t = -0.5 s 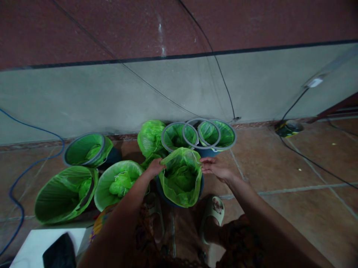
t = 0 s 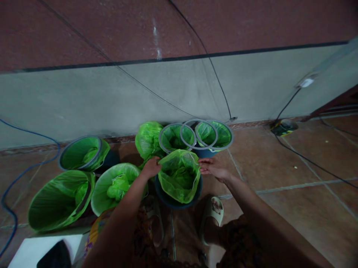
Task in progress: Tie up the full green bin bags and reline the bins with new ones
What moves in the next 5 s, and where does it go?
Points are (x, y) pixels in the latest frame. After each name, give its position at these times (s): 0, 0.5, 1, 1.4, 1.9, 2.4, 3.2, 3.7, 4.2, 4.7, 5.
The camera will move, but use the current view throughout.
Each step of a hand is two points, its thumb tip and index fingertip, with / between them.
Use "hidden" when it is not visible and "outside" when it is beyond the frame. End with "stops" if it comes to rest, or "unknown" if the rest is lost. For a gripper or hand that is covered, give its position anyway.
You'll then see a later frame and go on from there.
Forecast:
full green drawstring bin bag: (180, 176) (179, 177) (178, 187) (176, 189) (182, 187) (182, 193) (181, 185) stops
left hand: (160, 167)/(162, 162) (148, 161)/(152, 156) (176, 154)/(175, 145) (182, 148)/(184, 142) (189, 162)/(191, 167) (193, 175)/(192, 180) (185, 160)/(186, 164) (183, 163)/(191, 162) (184, 156)/(186, 157) (177, 160)/(176, 165) (182, 153)/(178, 161)

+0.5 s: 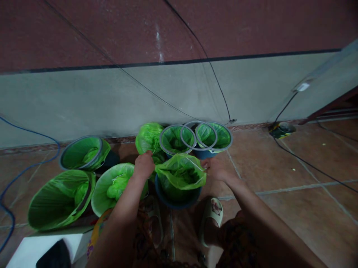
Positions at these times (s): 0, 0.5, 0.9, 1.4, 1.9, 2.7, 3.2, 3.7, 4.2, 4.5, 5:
full green drawstring bin bag: (180, 177) (179, 186) (178, 189) (183, 186) (184, 192) (182, 185) (183, 185) (184, 184) (182, 183) (181, 185) (181, 186)
left hand: (150, 161)/(153, 156) (178, 154)/(177, 145) (183, 148)/(185, 142) (190, 163)/(192, 167) (194, 175)/(193, 180) (186, 160)/(187, 165) (184, 163)/(192, 162) (185, 157)/(187, 158) (178, 160)/(177, 165) (183, 153)/(180, 161) (191, 164)/(188, 166)
right hand: (206, 172)/(203, 170) (193, 152)/(191, 148) (175, 166)/(176, 166) (190, 148)/(189, 149) (191, 144)/(190, 140) (191, 170)/(193, 175) (191, 161)/(184, 160) (187, 160)/(185, 161) (195, 161)/(194, 164) (188, 156)/(190, 163) (187, 153)/(189, 161)

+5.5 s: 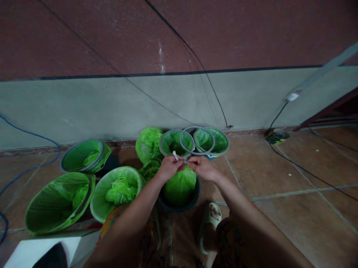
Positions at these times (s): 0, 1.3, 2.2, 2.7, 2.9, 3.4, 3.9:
left hand: (185, 162)/(184, 162) (186, 162)/(185, 158) (175, 165)/(178, 166) (183, 182)/(180, 182) (181, 169)/(178, 175) (178, 155)/(177, 152) (181, 165)/(181, 169)
right hand: (184, 163)/(188, 169) (183, 162)/(185, 166) (196, 164)/(195, 166) (185, 170)/(184, 174) (185, 179)/(176, 163) (180, 163)/(181, 169) (184, 159)/(185, 150)

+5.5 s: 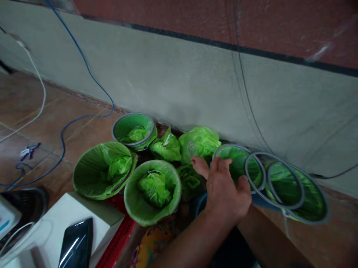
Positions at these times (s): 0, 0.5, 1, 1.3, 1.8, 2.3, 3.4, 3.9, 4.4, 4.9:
empty green bin bag: hidden hidden (197, 186) (259, 170) hidden outside hidden hidden hidden hidden
left hand: (242, 176)/(235, 158) (255, 189)/(247, 172) (243, 188)/(241, 167) (237, 186)/(236, 155) (264, 198)/(258, 197) outside unknown

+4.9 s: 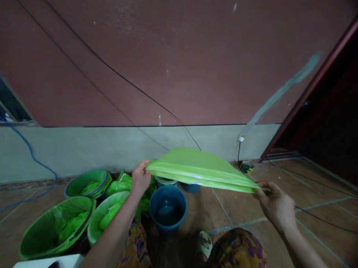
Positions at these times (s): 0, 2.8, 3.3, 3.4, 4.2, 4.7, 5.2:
empty green bin bag: (197, 169) (153, 231) (128, 250) (125, 256) (138, 234) (141, 214) (147, 194)
left hand: (149, 170)/(150, 160) (136, 216)/(135, 210) (93, 242)/(93, 230) (84, 252)/(85, 240) (95, 233)/(94, 222) (93, 212)/(86, 197) (97, 196)/(98, 187)
right hand: (258, 187)/(259, 187) (185, 213)/(186, 208) unknown

